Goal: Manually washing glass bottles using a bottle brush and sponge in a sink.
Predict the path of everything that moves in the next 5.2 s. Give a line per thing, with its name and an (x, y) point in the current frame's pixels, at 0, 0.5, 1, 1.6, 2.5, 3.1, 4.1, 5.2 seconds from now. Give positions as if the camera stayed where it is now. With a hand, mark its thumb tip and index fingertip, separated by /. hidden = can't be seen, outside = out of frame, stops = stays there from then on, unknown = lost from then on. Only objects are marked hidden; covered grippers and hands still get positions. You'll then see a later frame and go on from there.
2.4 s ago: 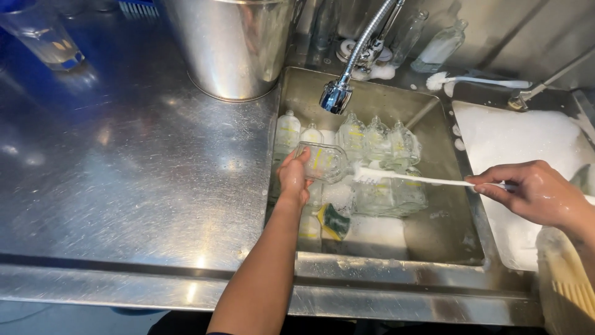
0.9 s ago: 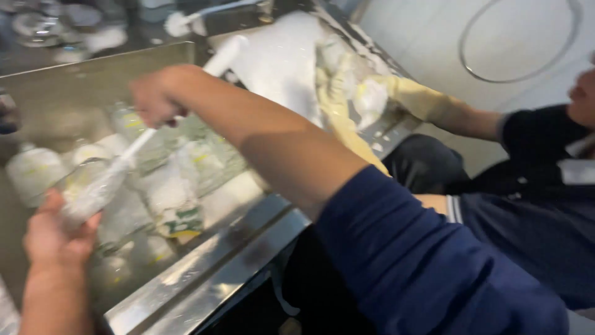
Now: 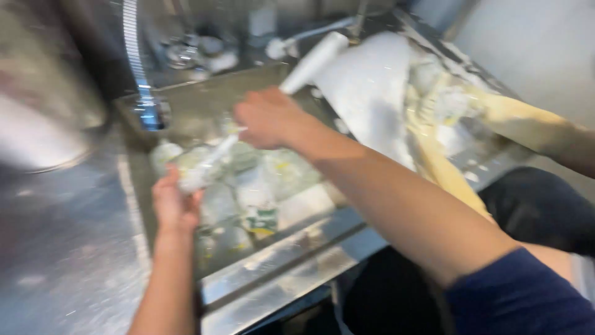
clear glass bottle with yellow print: (198, 169) (209, 159) (217, 157) (203, 156) (223, 155) (204, 156) (213, 156) (232, 164)
long white bottle brush: (260, 112) (296, 141) (307, 146) (311, 135) (312, 142) (307, 135) (316, 132) (315, 142)
left hand: (174, 159)/(176, 167) (179, 146)/(178, 157) (202, 142)/(187, 149) (190, 143)/(175, 152) (202, 140)/(184, 146) (200, 140)/(182, 146) (208, 136)/(187, 134) (196, 141)/(200, 147)
right hand: (240, 133)/(246, 126) (272, 143)/(282, 148) (277, 146)/(294, 151) (281, 137)/(299, 145) (277, 145)/(292, 148) (278, 144)/(291, 147) (285, 138)/(299, 146) (287, 136)/(299, 143)

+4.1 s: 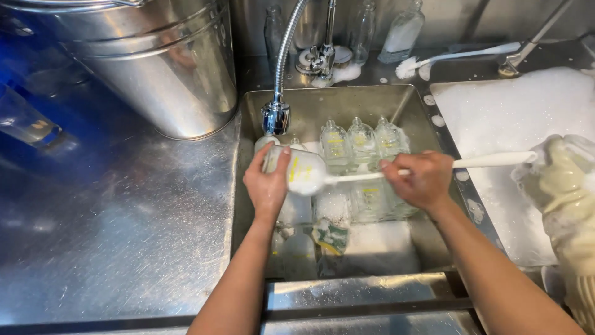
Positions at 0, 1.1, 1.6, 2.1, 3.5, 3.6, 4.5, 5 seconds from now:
clear glass bottle with yellow print: (298, 170) (314, 183) (311, 184) (291, 172) (319, 168) (306, 166) (309, 176) (298, 184)
long white bottle brush: (414, 170) (410, 181) (405, 188) (408, 174) (422, 178) (415, 176) (418, 171) (404, 184)
left hand: (298, 151)/(279, 143) (286, 153)/(288, 159) (285, 156)/(287, 160) (272, 148)/(267, 155) (302, 154)/(281, 145) (300, 153)/(279, 144) (312, 162)/(295, 156) (277, 157)/(281, 160)
right hand: (376, 169)/(390, 180) (378, 167)/(390, 177) (388, 165)/(390, 182) (389, 161)/(403, 176) (380, 175)/(394, 182) (373, 180)/(388, 184) (382, 166)/(399, 174) (359, 190)/(377, 191)

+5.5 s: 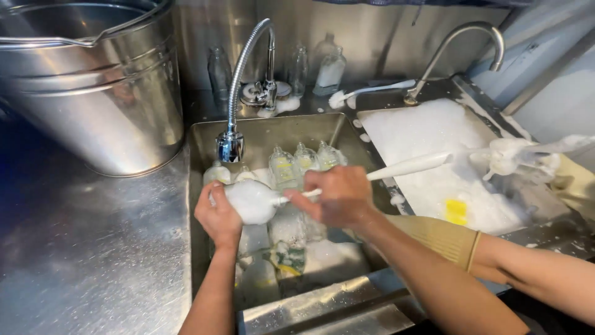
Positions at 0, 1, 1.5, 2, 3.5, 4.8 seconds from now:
clear glass bottle with yellow print: (248, 202) (267, 198) (270, 197) (267, 196) (273, 197) (269, 206)
long white bottle brush: (344, 184) (343, 196) (350, 198) (354, 196) (363, 194) (356, 217)
left hand: (219, 184)/(225, 185) (236, 179)/(238, 185) (241, 175)/(237, 187) (242, 174)/(239, 188) (235, 179)/(252, 183) (258, 177)/(254, 182)
right hand: (295, 194)/(317, 192) (323, 184)/(327, 185) (324, 196)/(324, 188) (323, 192)/(325, 192) (326, 194)/(327, 199) (321, 212)/(319, 221)

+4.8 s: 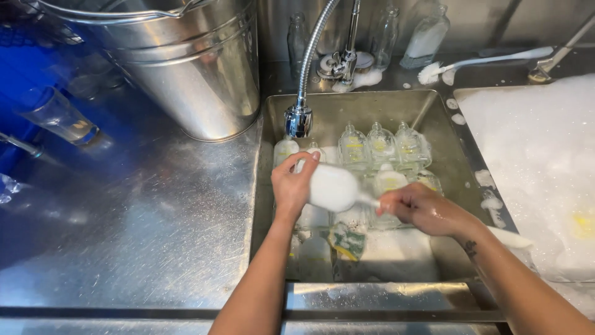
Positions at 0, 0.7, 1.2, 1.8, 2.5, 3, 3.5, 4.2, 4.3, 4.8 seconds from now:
clear glass bottle with yellow print: (329, 186) (333, 181) (317, 178) (323, 182) (301, 188) (307, 189) (308, 191) (341, 166) (349, 166) (335, 153)
long white bottle brush: (428, 215) (438, 210) (455, 201) (460, 234) (431, 272) (416, 318) outside (386, 224) (367, 217) (367, 217)
yellow and green sponge: (347, 242) (347, 242) (347, 242) (347, 242) (347, 242) (347, 242) (347, 242) (347, 242) (346, 245) (357, 225)
left hand: (320, 154)/(316, 159) (316, 150)/(313, 156) (292, 152)/(296, 159) (307, 154)/(301, 159) (307, 178)/(312, 190) (309, 182)/(318, 192) (316, 186)/(318, 193) (333, 164)/(344, 159) (342, 165)/(346, 151) (353, 169)/(319, 135)
right hand: (386, 202)/(381, 211) (385, 196)/(384, 211) (411, 202)/(405, 198) (387, 198)/(374, 192) (385, 222)/(379, 221) (399, 240)/(402, 253) (435, 261)/(436, 273) (354, 265)/(343, 258) (360, 268)/(348, 257) (363, 252)/(366, 242)

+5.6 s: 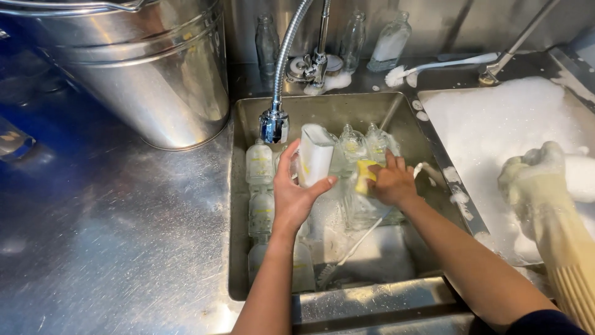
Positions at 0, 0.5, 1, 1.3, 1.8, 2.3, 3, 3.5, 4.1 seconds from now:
clear glass bottle with yellow print: (315, 158) (316, 167) (309, 180) (308, 180) (304, 179) (294, 183) (294, 181) (280, 178) (276, 176)
long white bottle brush: (376, 224) (376, 224) (376, 224) (376, 224) (376, 224) (376, 224) (376, 224) (367, 220) (303, 211)
yellow and green sponge: (366, 177) (358, 176) (296, 150) (291, 161) (297, 152) (282, 171) (285, 176) (277, 167) (280, 165)
left hand: (334, 181)/(295, 139) (334, 182)/(297, 142) (287, 158)/(315, 152) (283, 161)/(316, 154) (277, 155)/(308, 146) (279, 155)/(303, 146) (315, 167)/(303, 152) (292, 167)/(287, 160) (286, 166)/(284, 158)
right hand: (365, 184)/(369, 172) (360, 185)/(367, 180) (304, 174)/(312, 145) (311, 182)/(302, 152) (308, 173)/(312, 147) (302, 191)/(301, 168) (319, 196)/(297, 148) (387, 209)/(374, 209) (330, 220)/(312, 207)

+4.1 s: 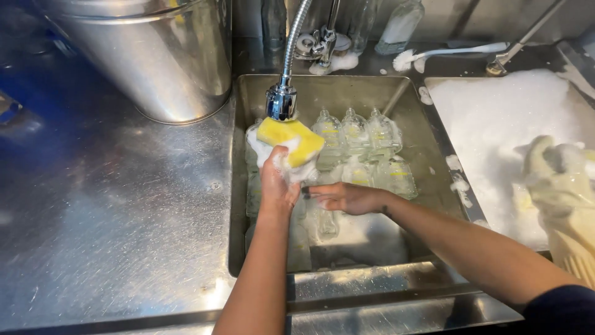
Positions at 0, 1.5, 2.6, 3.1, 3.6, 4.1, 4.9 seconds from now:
clear glass bottle with yellow print: (279, 155) (287, 157) (293, 157) (315, 167) (324, 165) (325, 160) (327, 167)
long white bottle brush: (307, 191) (268, 191) stops
yellow and green sponge: (291, 140) (298, 141) (304, 174) (324, 143) (327, 178) (331, 128) (337, 146)
left hand: (290, 145)/(287, 137) (298, 145)/(294, 137) (267, 147)/(303, 136) (288, 140)/(317, 137) (303, 140)/(322, 138) (346, 150)/(343, 144) (336, 181)/(332, 149)
right hand: (330, 202)/(311, 189) (346, 205)/(342, 193) (312, 183)/(300, 150) (319, 154)/(310, 130) (314, 178)/(306, 151) (334, 130)/(326, 122) (336, 145)/(330, 140)

